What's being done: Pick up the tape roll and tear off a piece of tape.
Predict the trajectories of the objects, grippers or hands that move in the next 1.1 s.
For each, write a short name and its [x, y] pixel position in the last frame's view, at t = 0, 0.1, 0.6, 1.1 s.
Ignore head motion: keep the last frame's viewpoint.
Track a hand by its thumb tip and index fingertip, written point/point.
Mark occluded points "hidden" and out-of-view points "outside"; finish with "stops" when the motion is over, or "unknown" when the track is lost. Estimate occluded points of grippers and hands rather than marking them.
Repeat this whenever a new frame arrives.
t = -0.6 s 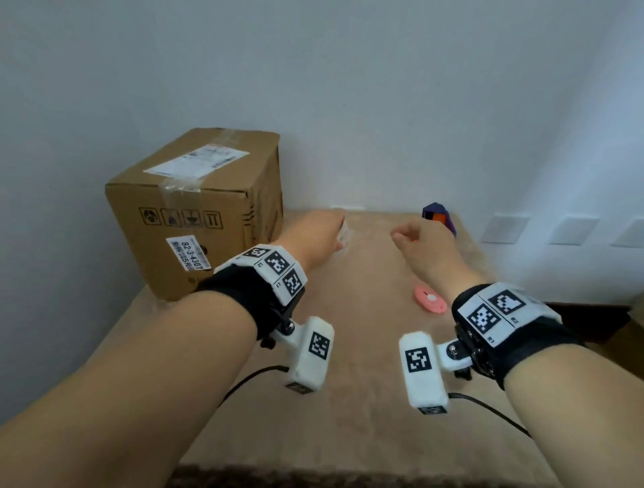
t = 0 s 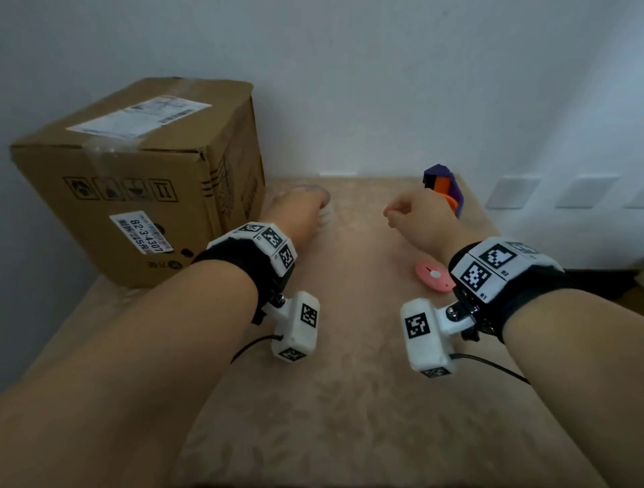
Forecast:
small pink oval cutter: [434, 276] [434, 276] [402, 250] [366, 218]
left hand: [316, 200]/[319, 226] [314, 220]/[314, 222] [325, 222]/[323, 214] [313, 208]/[321, 209]
right hand: [396, 209]/[387, 213] [401, 216]/[396, 223] [392, 255]/[405, 263] [357, 221]/[377, 229]

